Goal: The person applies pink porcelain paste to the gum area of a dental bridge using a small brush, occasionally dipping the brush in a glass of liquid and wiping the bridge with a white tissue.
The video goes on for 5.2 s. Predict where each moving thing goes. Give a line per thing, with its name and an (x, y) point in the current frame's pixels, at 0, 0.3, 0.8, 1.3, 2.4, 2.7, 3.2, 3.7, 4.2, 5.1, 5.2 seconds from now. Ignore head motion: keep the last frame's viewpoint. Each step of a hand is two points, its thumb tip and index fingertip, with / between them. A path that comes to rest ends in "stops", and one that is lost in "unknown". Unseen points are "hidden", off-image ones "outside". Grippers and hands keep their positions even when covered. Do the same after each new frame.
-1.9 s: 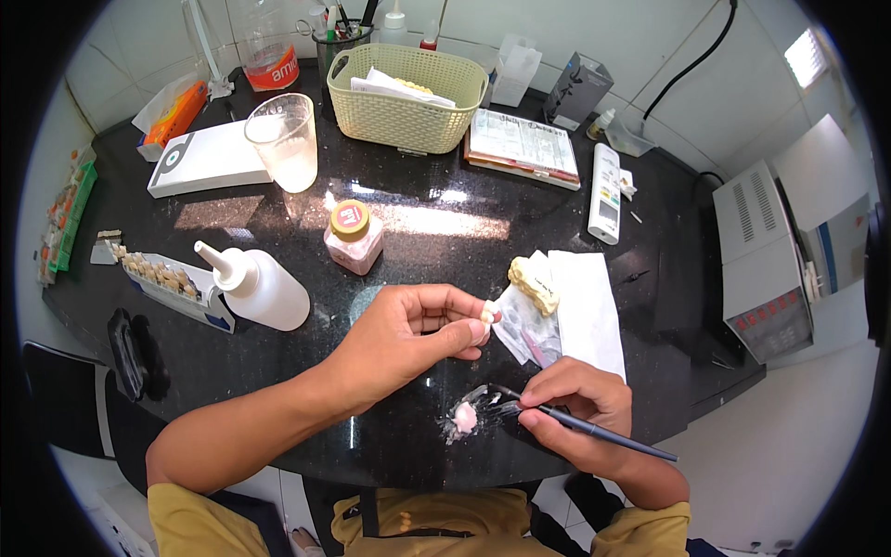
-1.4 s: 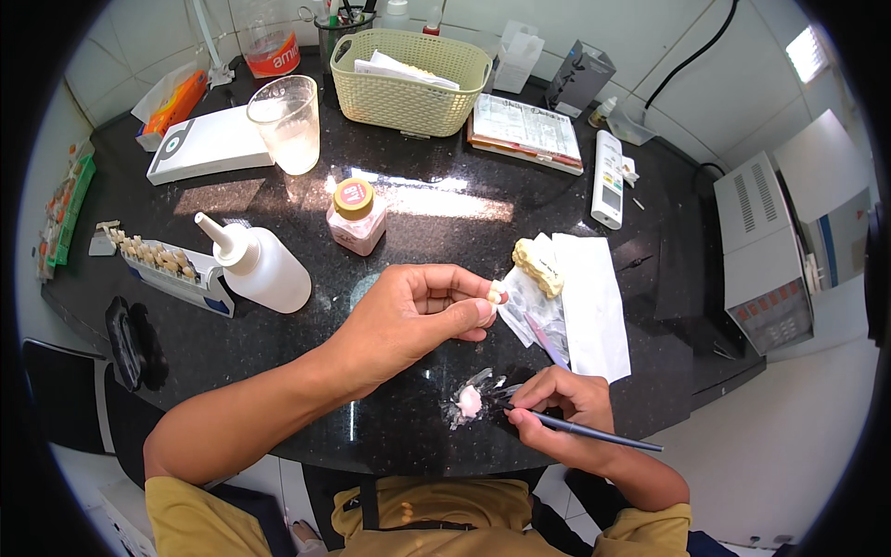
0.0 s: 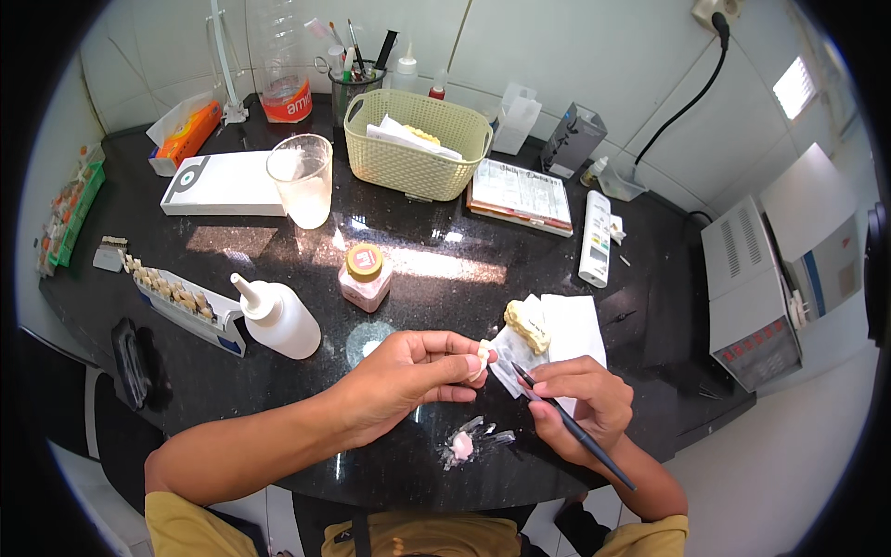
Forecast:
dark-handled small brush: (574, 427) (559, 420) (556, 420) (557, 418) (558, 417) (558, 417) (560, 417) (559, 418) (561, 417) (570, 416) (578, 412)
right hand: (525, 404)/(539, 383) (512, 394)/(526, 379) (510, 393)/(524, 379) (510, 395)/(521, 381) (510, 394)/(521, 381) (511, 394)/(523, 381) (510, 393)/(522, 380) (510, 392)/(522, 379) (513, 391)/(526, 380) (522, 389)/(532, 377) (532, 384)/(544, 371)

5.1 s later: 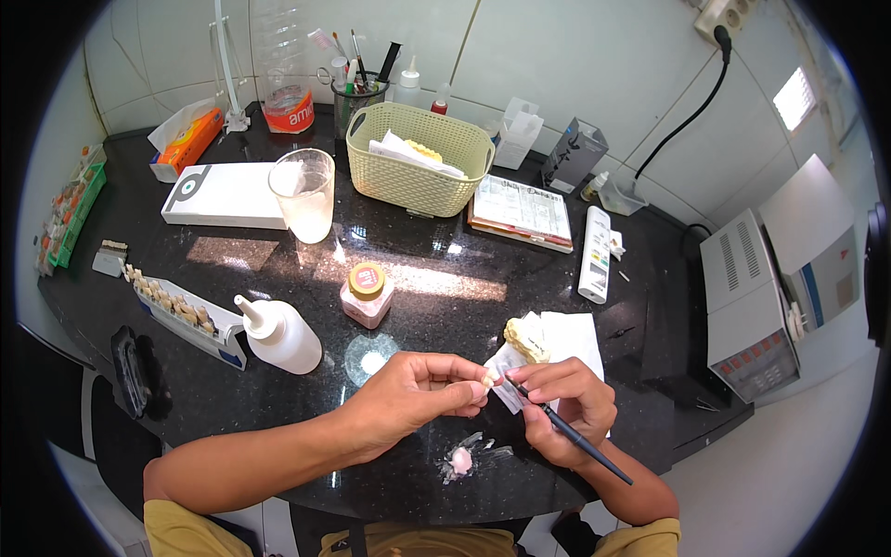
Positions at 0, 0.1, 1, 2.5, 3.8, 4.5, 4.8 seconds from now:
dark-handled small brush: (568, 432) (576, 428) (589, 396) (586, 425) (598, 396) (551, 407) (559, 385)
small dental bridge: (487, 379) (488, 379) (488, 373) (495, 390) (499, 275) (487, 259) (482, 259)
yellow dental cast model: (525, 340) (525, 340) (525, 340) (525, 340) (525, 352) (477, 361) (471, 361)
white tissue: (572, 340) (572, 340) (568, 380) (541, 402) (547, 351) (524, 397) (542, 379)
left hand: (478, 387)/(490, 384) (478, 389)/(491, 384) (479, 386)/(488, 379) (483, 405)/(490, 395) (499, 285)/(505, 275) (492, 266)/(494, 254) (487, 265)/(489, 254)
right hand: (520, 405)/(531, 394) (531, 400)/(543, 388) (576, 353)/(579, 346) (559, 383)/(555, 367) (538, 359)/(538, 328) (524, 396)/(540, 377) (554, 361)/(561, 351)

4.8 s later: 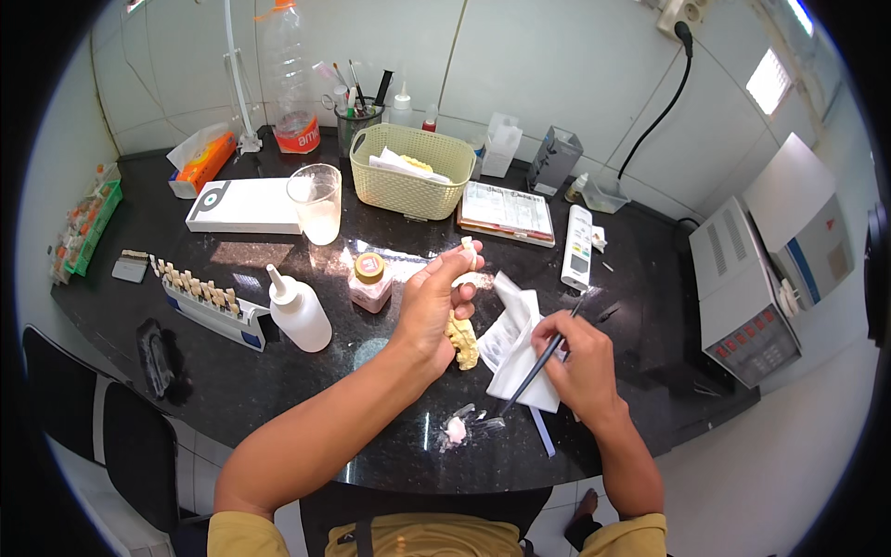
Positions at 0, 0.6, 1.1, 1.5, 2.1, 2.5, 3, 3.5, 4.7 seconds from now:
dark-handled small brush: (543, 359) (567, 325) (514, 336) stops
small dental bridge: (468, 251) (462, 249) (482, 262) (501, 283) (503, 276) (494, 273) (497, 270) (488, 260) (472, 254)
yellow dental cast model: (462, 341) (456, 339) (467, 354) (474, 376) (475, 371) (472, 365) (475, 363) (473, 348) (461, 342)
white tissue: (522, 348) (504, 353) stops
red and pink toothbrush: (324, 72) (324, 72) (324, 72) (324, 72) (324, 72) (324, 72) (324, 72) (324, 72) (509, 319)
left hand: (471, 254)/(474, 247) (465, 251)/(469, 246) (483, 269)/(490, 262) (503, 290)/(509, 285) (506, 284)/(512, 278) (496, 280)/(503, 274) (497, 274)/(504, 269) (486, 267)/(495, 262) (469, 258)/(480, 253)
right hand: (540, 341)/(545, 331) (543, 342)/(548, 350) (495, 380)/(490, 352) (492, 390)/(476, 365) (494, 396)/(487, 387) (490, 397)/(475, 380) (500, 389)/(518, 389) (443, 132)/(458, 135) (504, 314)/(503, 301)

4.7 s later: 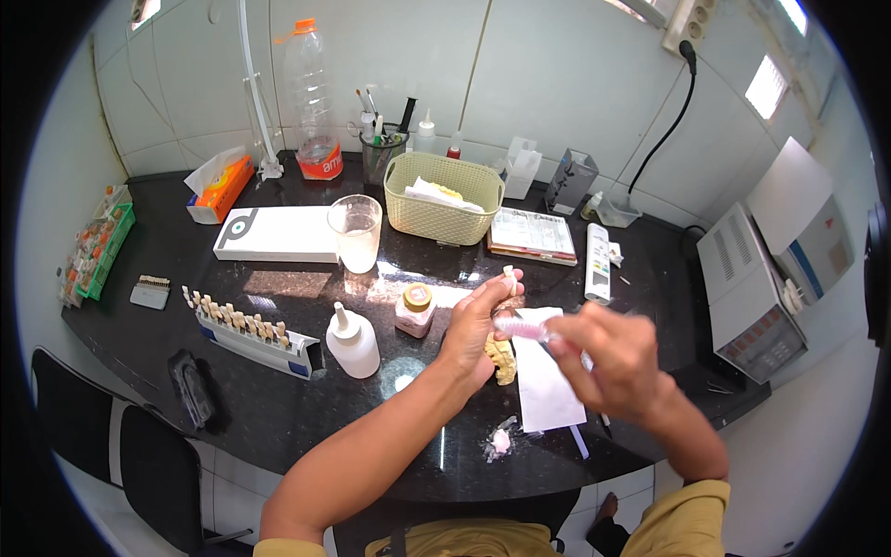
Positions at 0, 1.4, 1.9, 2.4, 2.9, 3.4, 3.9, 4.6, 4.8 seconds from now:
small dental bridge: (510, 277) (503, 269) (509, 267) (518, 269) (497, 314) (511, 334) (519, 342) stops
yellow dental cast model: (501, 359) (499, 354) (500, 354) (504, 353) (534, 343) stops
red and pink toothbrush: (557, 338) (601, 327) (567, 331) (585, 336) stops
left hand: (509, 282)/(516, 275) (505, 274)/(509, 266) (510, 272)/(514, 262) (518, 274)/(525, 264) (499, 314)/(504, 307) (508, 341)/(511, 334) (515, 350)/(517, 344) stops
right hand: (552, 334)/(552, 323) (607, 346)/(599, 329) (570, 342)/(575, 332) (510, 374)/(515, 346) (537, 360)/(534, 338) (535, 362)/(538, 336) (536, 367)/(539, 337) stops

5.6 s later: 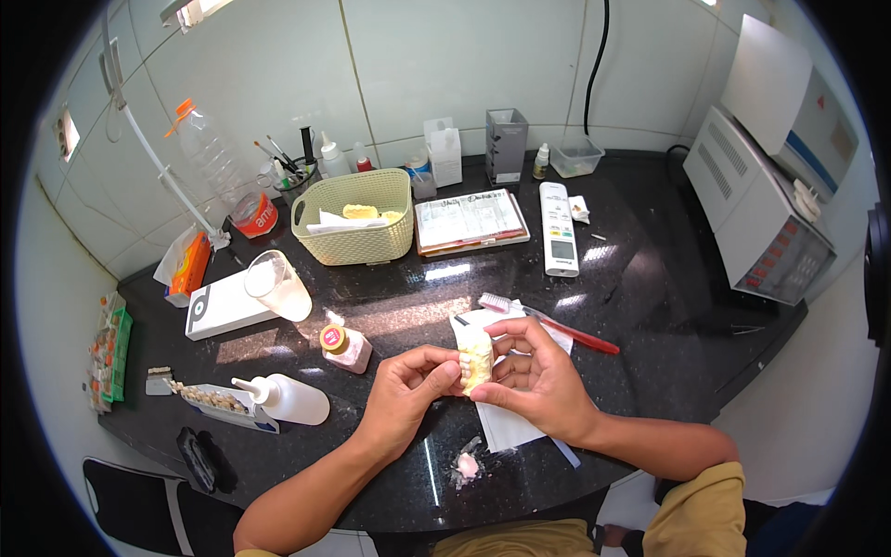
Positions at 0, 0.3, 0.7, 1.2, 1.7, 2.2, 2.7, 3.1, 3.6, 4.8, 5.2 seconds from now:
dark-handled small brush: (462, 320) (462, 320) (462, 320) (462, 320) (462, 320) (493, 343) (463, 337) (435, 332) (397, 323) stops
small dental bridge: (465, 365) (464, 365) (463, 364) (461, 364) (454, 362) (446, 360) (438, 357) (423, 336) (438, 347) hidden hidden
yellow dental cast model: (476, 362) (475, 365) (477, 368) (464, 360) (436, 347) (433, 352) (423, 354) (411, 337) (422, 349) (446, 378) (449, 379)
white tissue: (505, 411) (505, 411) (505, 411) (505, 411) (505, 411) (505, 411) (505, 411) (505, 411) (500, 391) (490, 366) (493, 360)
left hand: (452, 365)/(464, 363) (454, 371)/(465, 364) (454, 376)/(466, 369) (462, 371)/(453, 322) (442, 363)/(417, 331) (443, 373)/(419, 336) (438, 372)/(407, 336) (425, 356)/(395, 319) (437, 363)/(411, 336) (459, 384)/(439, 355) (458, 389)/(443, 354)
right hand: (473, 395)/(484, 334) (473, 403)/(484, 337) (475, 406)/(484, 341) (487, 374)/(475, 346) (516, 336)/(524, 342) (514, 362)/(520, 351) (465, 383)/(467, 365) (431, 344)/(440, 336) (477, 355)/(496, 338) (482, 380)/(472, 362) (480, 388)/(470, 369)

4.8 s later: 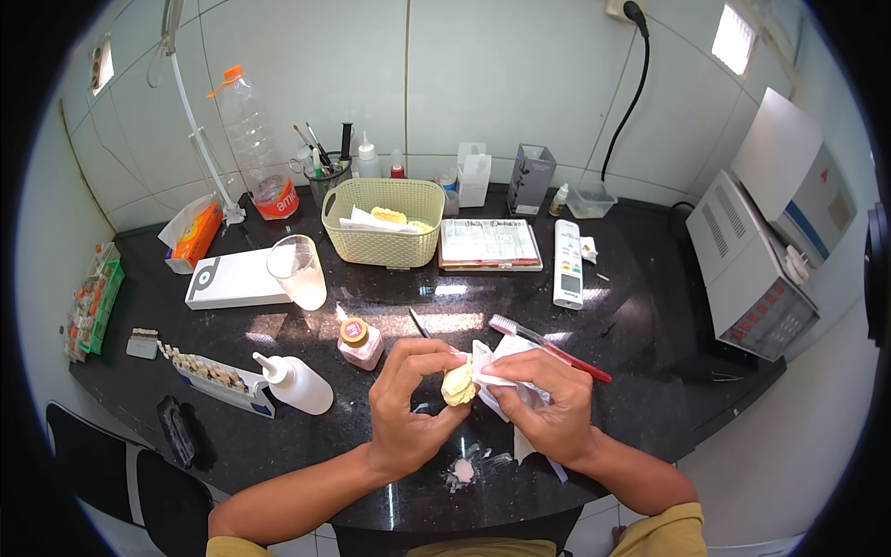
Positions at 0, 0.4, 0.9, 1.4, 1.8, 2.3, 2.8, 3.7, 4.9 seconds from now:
dark-handled small brush: (420, 326) (420, 326) (420, 326) (420, 326) (420, 326) (414, 316) (525, 228) (457, 233) (527, 443)
yellow dental cast model: (459, 383) (462, 384) (462, 384) (460, 377) (455, 372) (441, 366) (450, 356) (448, 345) (466, 391)
white tissue: (504, 376) (504, 372) (505, 375) (506, 376) (526, 357) (526, 347) stops
left hand: (469, 391)/(460, 360) (467, 395)/(464, 359) (466, 395)/(461, 361) (469, 393)/(457, 362) (468, 387)/(451, 362) (460, 376)/(439, 354) (463, 364)/(440, 334) (461, 354)/(446, 328) (484, 405)/(459, 374)
right hand: (493, 389)/(489, 370) (490, 396)/(485, 376) (489, 397)/(487, 374) (502, 382)/(501, 361) (549, 320)/(553, 294) (458, 377)/(467, 362) (496, 251)/(497, 254) (432, 231)/(455, 226) (505, 432)/(517, 417)

